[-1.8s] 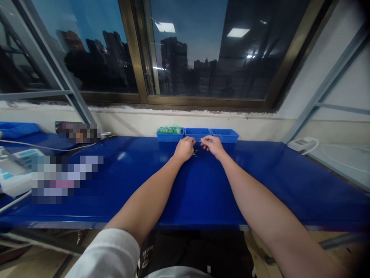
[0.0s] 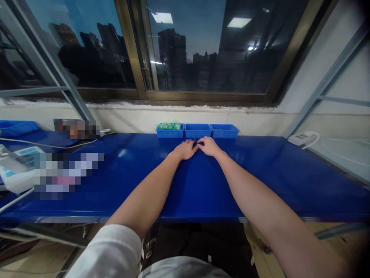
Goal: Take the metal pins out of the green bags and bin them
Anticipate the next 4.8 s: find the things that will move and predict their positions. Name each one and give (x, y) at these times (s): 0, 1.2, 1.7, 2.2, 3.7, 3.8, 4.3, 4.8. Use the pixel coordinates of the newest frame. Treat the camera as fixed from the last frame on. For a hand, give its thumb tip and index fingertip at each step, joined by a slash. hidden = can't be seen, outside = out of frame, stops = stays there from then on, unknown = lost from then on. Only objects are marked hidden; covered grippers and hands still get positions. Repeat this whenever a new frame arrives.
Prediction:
thin metal pin: (197, 144) (197, 137) (199, 132) hidden hidden hidden hidden hidden
left hand: (199, 147)/(196, 144) (194, 139)/(196, 140) (195, 138)/(196, 134) (194, 143)/(192, 139) (195, 147)/(200, 140) (195, 147)/(200, 142) (196, 146)/(199, 142) (195, 139)/(197, 139)
right hand: (198, 145)/(196, 144) (198, 136)/(198, 141) (205, 134)/(203, 134) (208, 138)/(211, 128) (198, 145)/(197, 144) (198, 145)/(197, 145) (199, 140)/(198, 142) (199, 135)/(201, 142)

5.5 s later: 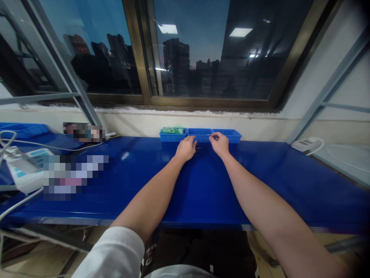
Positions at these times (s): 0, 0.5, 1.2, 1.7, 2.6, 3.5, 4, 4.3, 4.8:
thin metal pin: hidden hidden (199, 149) (199, 149) (200, 141) hidden hidden hidden hidden
left hand: (196, 142)/(197, 138) (197, 146)/(195, 140) (197, 150)/(197, 150) (197, 150)/(198, 149) (196, 143)/(197, 141) (200, 148)/(195, 145) (202, 154)/(201, 148) (202, 154)/(199, 149) (197, 144)/(198, 145)
right hand: (210, 137)/(210, 136) (211, 142)/(213, 133) (201, 149)/(200, 150) (201, 148)/(201, 149) (202, 142)/(201, 141) (204, 144)/(205, 135) (200, 148)/(197, 149) (201, 150)/(200, 151) (202, 140)/(202, 148)

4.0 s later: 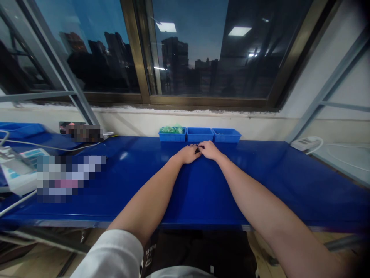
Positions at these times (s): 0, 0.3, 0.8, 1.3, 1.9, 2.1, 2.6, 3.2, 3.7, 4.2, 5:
thin metal pin: hidden (199, 149) (200, 143) (200, 140) hidden hidden hidden hidden hidden hidden hidden
thin metal pin: hidden hidden hidden hidden hidden hidden hidden (201, 147) (199, 141) (206, 134) hidden
left hand: (202, 153)/(200, 148) (202, 153)/(199, 148) (197, 144)/(197, 145) (196, 143)/(197, 141) (191, 144)/(189, 140) (193, 146)/(190, 141) (202, 154)/(198, 145) (201, 151)/(200, 146) (197, 143)/(200, 142) (199, 145)/(197, 137) (205, 150)/(198, 145)
right hand: (199, 148)/(196, 149) (200, 149)/(199, 150) (201, 139)/(202, 148) (202, 138)/(202, 141) (214, 139)/(215, 132) (211, 142)/(217, 130) (201, 148)/(198, 147) (201, 147)/(200, 150) (200, 141)/(200, 145) (211, 136)/(210, 133) (207, 142)/(209, 132)

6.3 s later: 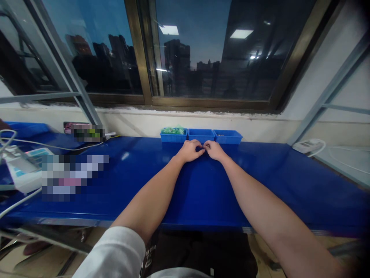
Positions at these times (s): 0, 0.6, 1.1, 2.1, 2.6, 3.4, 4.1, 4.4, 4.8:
thin metal pin: hidden hidden hidden hidden (200, 152) (200, 145) (223, 136) hidden hidden
left hand: (204, 151)/(203, 148) (200, 145)/(202, 145) (199, 147)/(198, 143) (205, 157)/(199, 148) (206, 156)/(199, 148) (198, 145)/(198, 148) (196, 145)/(193, 140) (202, 152)/(194, 145) (205, 158)/(198, 148)
right hand: (204, 146)/(202, 147) (205, 142)/(205, 144) (217, 140)/(220, 132) (201, 152)/(199, 151) (201, 153)/(200, 154) (201, 146)/(203, 145) (220, 140)/(222, 134) (216, 143)/(219, 132) (199, 154)/(198, 152)

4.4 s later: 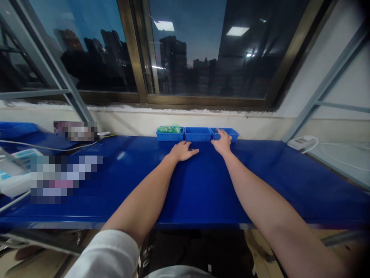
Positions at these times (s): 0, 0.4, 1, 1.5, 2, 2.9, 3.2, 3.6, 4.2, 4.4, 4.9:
thin metal pin: hidden hidden hidden hidden hidden hidden hidden (193, 149) (195, 144) (196, 143) (206, 135)
left hand: (198, 150)/(191, 143) (202, 156)/(194, 146) (203, 156)/(200, 148) (195, 145)/(198, 146) (195, 143)/(196, 145) (188, 143)/(189, 141) (190, 148)/(190, 149) (190, 149)/(192, 150) (193, 145)/(195, 144) (193, 144)/(195, 144) (193, 143)/(193, 142)
right hand: (212, 141)/(215, 130) (196, 152)/(195, 151) (198, 149)/(197, 151) (199, 143)/(200, 149) (198, 141)/(200, 143) (213, 143)/(216, 130) (200, 145)/(195, 141) (195, 150)/(193, 150) (198, 146)/(197, 146) (197, 144)/(198, 144) (211, 137)/(209, 134)

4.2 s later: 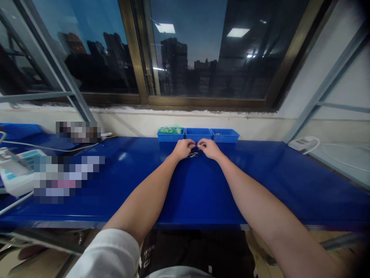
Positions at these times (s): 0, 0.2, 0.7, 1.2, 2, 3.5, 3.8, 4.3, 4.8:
thin metal pin: (196, 144) (197, 144) (207, 136) hidden hidden hidden hidden hidden hidden
thin metal pin: hidden hidden hidden hidden (197, 146) (199, 135) hidden hidden hidden
left hand: (194, 146)/(196, 145) (194, 145)/(196, 145) (194, 144)/(193, 143) (195, 151)/(193, 151) (202, 154)/(197, 147) (187, 142)/(188, 137) (187, 142)/(187, 136) (201, 155)/(196, 143) (205, 158)/(196, 140)
right hand: (198, 146)/(197, 146) (198, 145)/(199, 144) (211, 138)/(210, 135) (209, 143)/(213, 131) (199, 145)/(198, 148) (212, 137)/(210, 136) (216, 139)/(217, 133) (210, 141)/(214, 132) (196, 152)/(195, 152)

